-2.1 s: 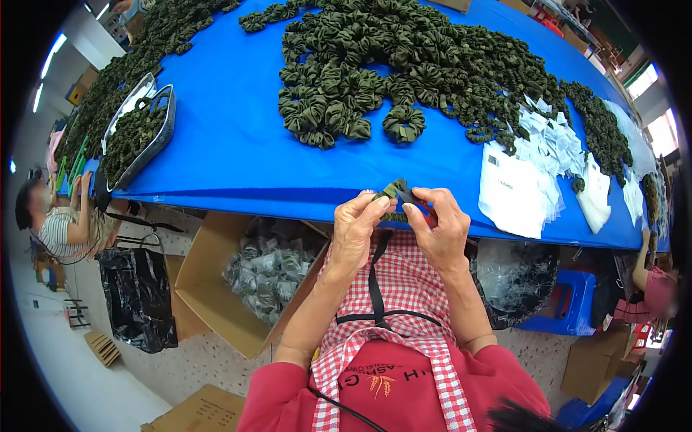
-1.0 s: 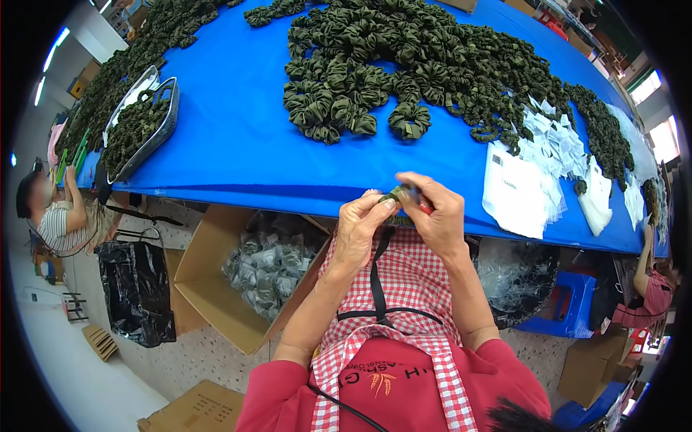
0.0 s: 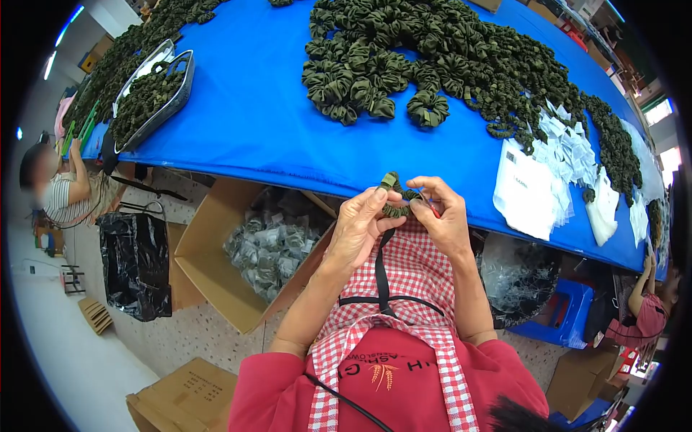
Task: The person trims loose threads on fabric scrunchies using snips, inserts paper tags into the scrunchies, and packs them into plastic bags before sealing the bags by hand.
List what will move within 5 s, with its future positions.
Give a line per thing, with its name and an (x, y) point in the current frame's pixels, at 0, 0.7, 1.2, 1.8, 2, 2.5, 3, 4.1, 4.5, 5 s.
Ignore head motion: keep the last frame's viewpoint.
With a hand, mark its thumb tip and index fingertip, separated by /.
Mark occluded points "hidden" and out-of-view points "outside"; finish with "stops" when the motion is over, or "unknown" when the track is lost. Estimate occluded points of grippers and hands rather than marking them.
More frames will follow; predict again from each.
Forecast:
thin green scrunchie: (397, 198) (408, 183) (399, 167) (396, 161) (400, 164) (401, 168) (356, 216) (434, 158) (451, 190) (453, 225)
red thread snips: (429, 204) (436, 207) (436, 191) (431, 179) (420, 182) (427, 181) (261, 122) (276, 121) stops
left hand: (377, 194)/(393, 192) (398, 194)/(399, 185) (385, 172)/(388, 169) (378, 175)/(393, 171) (380, 178)/(395, 175) (383, 181)/(399, 180) (337, 214)/(350, 197) (411, 138)/(409, 100) (436, 166)/(414, 114) (437, 173)/(438, 137)
right hand: (410, 203)/(410, 183) (419, 196)/(417, 182) (416, 186)/(417, 176) (413, 184)/(429, 167) (401, 186)/(417, 167) (405, 185)/(419, 170) (271, 121)/(264, 116) (486, 136)/(487, 121) (482, 175)/(467, 155) (505, 208)/(509, 186)

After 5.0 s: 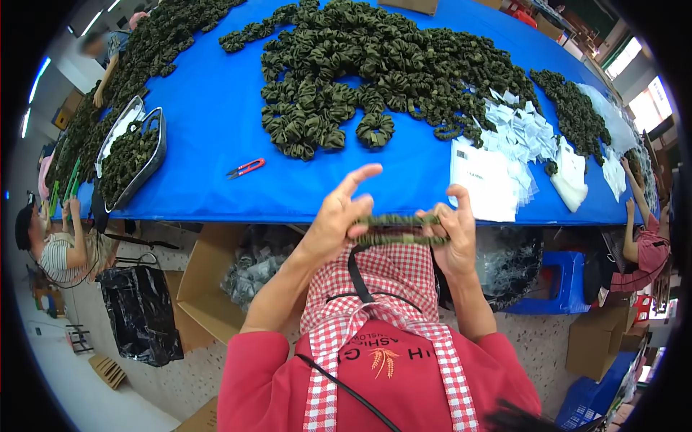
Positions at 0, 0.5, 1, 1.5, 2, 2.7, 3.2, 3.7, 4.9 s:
thin green scrunchie: (398, 230) (394, 209) (382, 138) (392, 183) (392, 179) (397, 212) (394, 212) (389, 159) (395, 153)
large green scrunchie: (375, 130) (375, 130) (375, 130) (375, 130) (375, 130) (375, 130) (375, 130) (375, 130) (393, 163)
left hand: (373, 192)/(374, 161) (385, 185)/(387, 167) (367, 118)/(378, 125) (381, 163)/(383, 166) (385, 177)/(387, 169) (388, 199)/(385, 195) (383, 197)/(382, 194) (373, 155)/(376, 146) (393, 130)/(380, 142)
right hand: (441, 206)/(444, 186) (401, 188)/(401, 178) (399, 146)/(391, 127) (401, 172)/(403, 160) (397, 188)/(403, 178) (389, 209)/(393, 191) (393, 206)/(395, 192) (394, 158)/(399, 146) (399, 147)/(403, 142)

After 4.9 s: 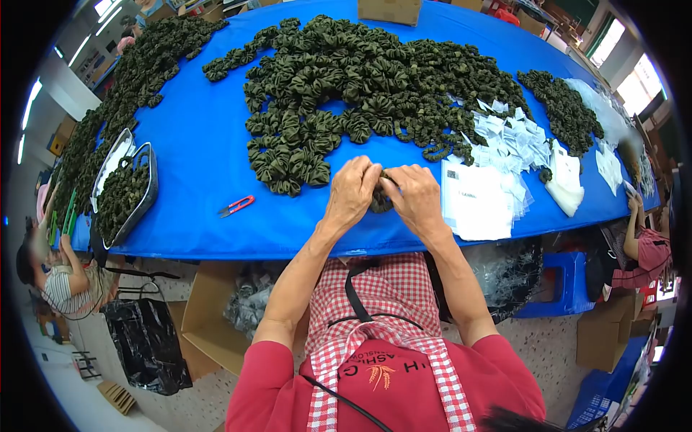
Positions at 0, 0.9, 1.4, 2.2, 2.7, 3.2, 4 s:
thin green scrunchie: (382, 188) (389, 187) (399, 195) (408, 237) (380, 269) (379, 266) hidden
large green scrunchie: (381, 195) (389, 192) (397, 197) (406, 238) (379, 270) (380, 268) (380, 248)
small white paper tag: hidden hidden hidden (403, 228) (389, 261) (386, 257) hidden
clear plastic bag: hidden hidden (471, 202) (474, 200) (392, 200) (397, 207) (401, 208)
left hand: (377, 165)/(365, 177) (393, 186)/(383, 170) (395, 189)/(390, 178) (404, 229)/(405, 217) (384, 265)/(385, 245) (382, 262)/(382, 245) (377, 230)/(372, 188)
right hand: (385, 181)/(389, 175) (401, 185)/(407, 180) (490, 158)/(489, 154) (463, 203)/(458, 196) (395, 215)/(393, 195) (411, 215)/(407, 207) (387, 229)/(389, 224)

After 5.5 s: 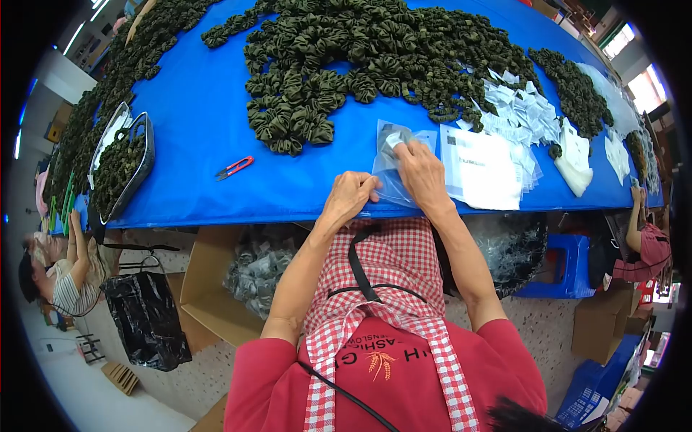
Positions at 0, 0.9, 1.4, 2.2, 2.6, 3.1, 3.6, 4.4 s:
large green scrunchie: (396, 146) (398, 154) (406, 168) (403, 166) (406, 166) (403, 167) (405, 174) (402, 175)
small white paper tag: (394, 139) (395, 147) (401, 161) (395, 167) (397, 166) (395, 166) (398, 174) (397, 179)
clear plastic bag: (401, 164) (398, 168) (406, 179) (402, 178) (405, 176) (402, 180) (404, 181) (403, 175)
left hand: (376, 178)/(376, 185) (371, 185)/(374, 198) (364, 203)/(364, 207) (379, 200)/(384, 192) (381, 199)/(388, 192) (377, 198)/(384, 189) (377, 204)/(384, 196) (376, 172)/(374, 191)
right hand: (400, 161)/(400, 152) (394, 196)/(397, 196) (510, 248)/(512, 243) (445, 209)/(435, 204) (529, 240)/(533, 232) (490, 234)/(490, 225) (422, 219)/(414, 213) (435, 178)/(432, 190)

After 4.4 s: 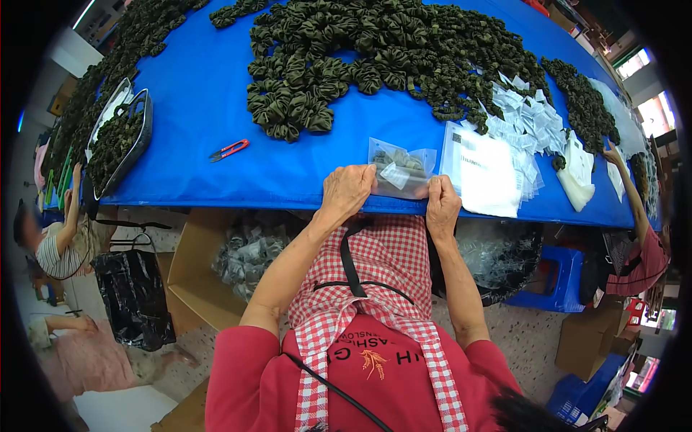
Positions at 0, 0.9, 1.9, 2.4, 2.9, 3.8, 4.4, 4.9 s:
large green scrunchie: (400, 171) (268, 243) hidden hidden hidden hidden hidden hidden
small white paper tag: (395, 175) (264, 248) hidden hidden hidden hidden hidden hidden
clear plastic bag: (401, 171) (267, 241) hidden hidden hidden hidden hidden hidden
large green scrunchie: (315, 117) (315, 117) (375, 124) (361, 116) stops
thin green scrunchie: hidden hidden (385, 124) (383, 174) (374, 198) (381, 221) (374, 205) (373, 232)
left hand: (373, 165)/(369, 185) (252, 214)/(253, 208) (367, 117)/(360, 108) (359, 158)/(372, 156) (367, 164)/(371, 137) (364, 227)/(377, 206) (369, 228)/(361, 221) (372, 208)/(365, 226)
right hand: (434, 177)/(430, 189) (370, 161)/(359, 132) (393, 125)/(389, 109) (408, 155)/(402, 148) (370, 169)/(368, 153) (380, 230)/(379, 202) (380, 223)/(377, 193) (375, 217)/(381, 223)

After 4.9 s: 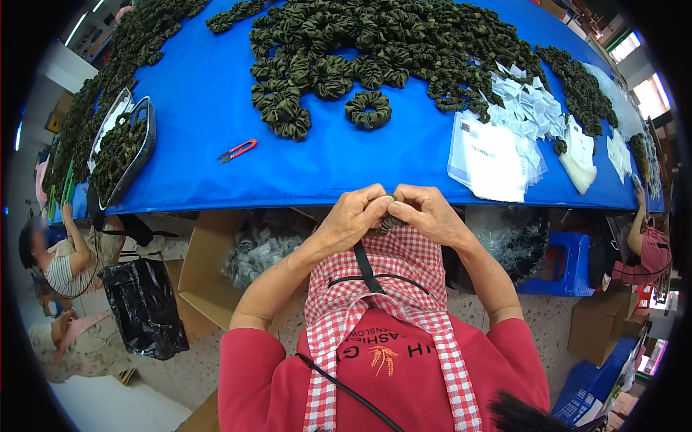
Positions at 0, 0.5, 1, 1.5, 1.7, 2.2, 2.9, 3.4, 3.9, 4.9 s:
large green scrunchie: (368, 109) (368, 109) (368, 109) (368, 109) (368, 109) (368, 109) (368, 109) (368, 109) (368, 109) (386, 124)
thin green scrunchie: (388, 220) (384, 204) (390, 193) (373, 188) (378, 167) (388, 209) (388, 172) (388, 186) (391, 201) (387, 121)
left hand: (387, 197)/(380, 215) (372, 178)/(378, 155) (374, 159)/(380, 142) (349, 139)/(354, 130) (352, 143)/(356, 134) (399, 173)/(408, 165) (367, 157)/(372, 140) (390, 169)/(398, 174) (389, 173)/(393, 154) (384, 121)/(371, 113)
right hand: (390, 205)/(395, 211) (400, 197)/(406, 205) (406, 195)/(413, 205) (390, 204)/(402, 216) (402, 180)/(394, 192) (392, 190)/(395, 199) (401, 184)/(399, 176) (399, 184)/(392, 183) (396, 176)/(394, 185) (435, 113)/(439, 111)

